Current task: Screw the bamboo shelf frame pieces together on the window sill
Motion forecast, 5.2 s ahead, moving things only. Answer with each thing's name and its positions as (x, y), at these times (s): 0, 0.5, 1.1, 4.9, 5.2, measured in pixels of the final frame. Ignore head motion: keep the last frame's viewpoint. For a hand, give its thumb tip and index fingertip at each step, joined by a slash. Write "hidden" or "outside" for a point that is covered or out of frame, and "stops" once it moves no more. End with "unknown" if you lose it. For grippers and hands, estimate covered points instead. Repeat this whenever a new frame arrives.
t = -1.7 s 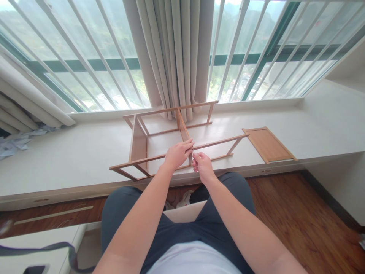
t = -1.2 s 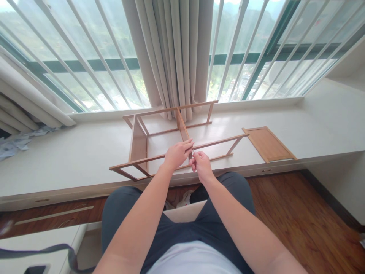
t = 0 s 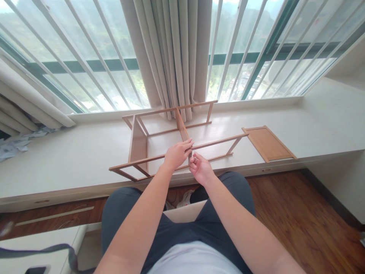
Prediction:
right hand: (194, 152)/(195, 156) (192, 152)/(195, 157) (192, 151)/(194, 156) (187, 190)/(178, 203) (198, 159)/(198, 164)

